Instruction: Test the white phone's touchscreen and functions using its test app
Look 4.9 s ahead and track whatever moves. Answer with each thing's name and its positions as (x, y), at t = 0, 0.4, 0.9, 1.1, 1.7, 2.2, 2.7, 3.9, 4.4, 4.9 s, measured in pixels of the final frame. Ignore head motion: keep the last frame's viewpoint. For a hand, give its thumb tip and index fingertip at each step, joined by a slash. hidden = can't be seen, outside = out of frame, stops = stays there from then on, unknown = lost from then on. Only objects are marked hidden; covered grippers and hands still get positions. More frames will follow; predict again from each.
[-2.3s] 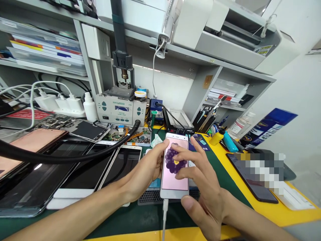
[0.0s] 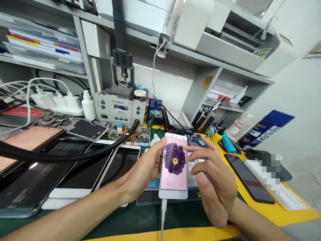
right hand: (200, 179)/(193, 180) (195, 181)/(188, 174) (187, 188)/(181, 174) (190, 185)/(182, 174) (181, 192)/(175, 175) (184, 194)/(177, 179) (186, 192)/(179, 179) (199, 173)/(192, 172) (202, 174)/(194, 172) (198, 174)/(191, 167)

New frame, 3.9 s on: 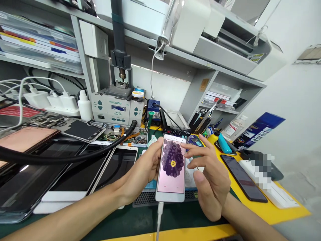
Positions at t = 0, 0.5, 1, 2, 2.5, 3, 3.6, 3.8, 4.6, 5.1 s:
left hand: (166, 139)/(184, 150) (166, 139)/(183, 146) (164, 138)/(184, 145) (166, 140)/(184, 146) (166, 138)/(182, 144) (167, 140)/(184, 149) (166, 141)/(185, 149) (165, 141)/(184, 151) (165, 138)/(184, 148) (166, 139)/(184, 146)
right hand: (196, 174)/(189, 173) (198, 175)/(191, 172) (194, 175)/(188, 168) (188, 185)/(182, 172) (182, 191)/(177, 171) (184, 188)/(179, 173) (182, 198)/(175, 181) (191, 191)/(184, 182) (204, 176)/(198, 179) (198, 175)/(193, 177)

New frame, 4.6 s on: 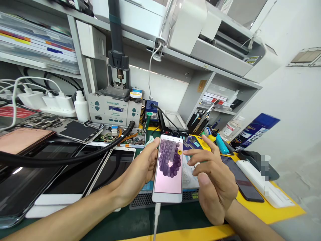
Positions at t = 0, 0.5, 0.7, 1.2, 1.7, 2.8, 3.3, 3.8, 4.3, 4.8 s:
right hand: (200, 176)/(195, 180) (195, 175)/(190, 177) (197, 174)/(192, 176) (196, 172)/(190, 175) (202, 173)/(195, 179) (203, 180)/(196, 186) (204, 180)/(196, 186) (202, 183)/(197, 189) (202, 187)/(197, 193) (204, 193)/(197, 197)

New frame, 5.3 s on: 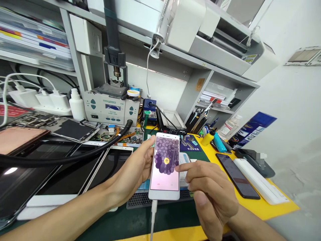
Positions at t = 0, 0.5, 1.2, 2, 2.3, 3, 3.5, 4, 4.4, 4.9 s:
left hand: (159, 136)/(178, 148) (159, 136)/(179, 149) (159, 136)/(179, 149) (159, 135)/(179, 149) (159, 136)/(179, 149) (155, 135)/(171, 144) stops
right hand: (199, 195)/(191, 198) (201, 203)/(194, 207) (205, 207)/(195, 209) (206, 213)/(194, 213) (205, 216)/(193, 215) (192, 161)/(191, 161) (170, 167)/(166, 155) (173, 169)/(166, 153) (173, 172)/(165, 153) (176, 182)/(160, 152)

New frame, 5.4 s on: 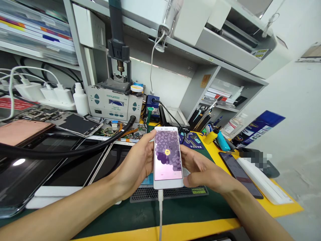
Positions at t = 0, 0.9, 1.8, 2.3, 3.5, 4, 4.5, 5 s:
right hand: (184, 185)/(165, 149) (175, 167)/(167, 151) (176, 181)/(165, 146) (177, 178)/(165, 148) (170, 172)/(166, 149) (176, 178)/(165, 145) (169, 164)/(166, 144) (174, 176)/(165, 148)

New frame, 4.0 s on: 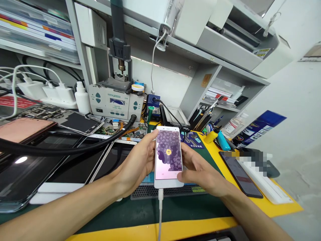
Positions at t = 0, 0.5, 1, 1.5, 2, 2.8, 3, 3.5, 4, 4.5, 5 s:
right hand: (176, 176)/(165, 144) (170, 162)/(166, 143) (175, 174)/(165, 146) (168, 161)/(167, 146) (172, 167)/(167, 144) (174, 169)/(168, 149) (175, 177)/(165, 146) (172, 177)/(166, 148) (179, 178)/(166, 145) (165, 162)/(168, 143) (176, 166)/(168, 147)

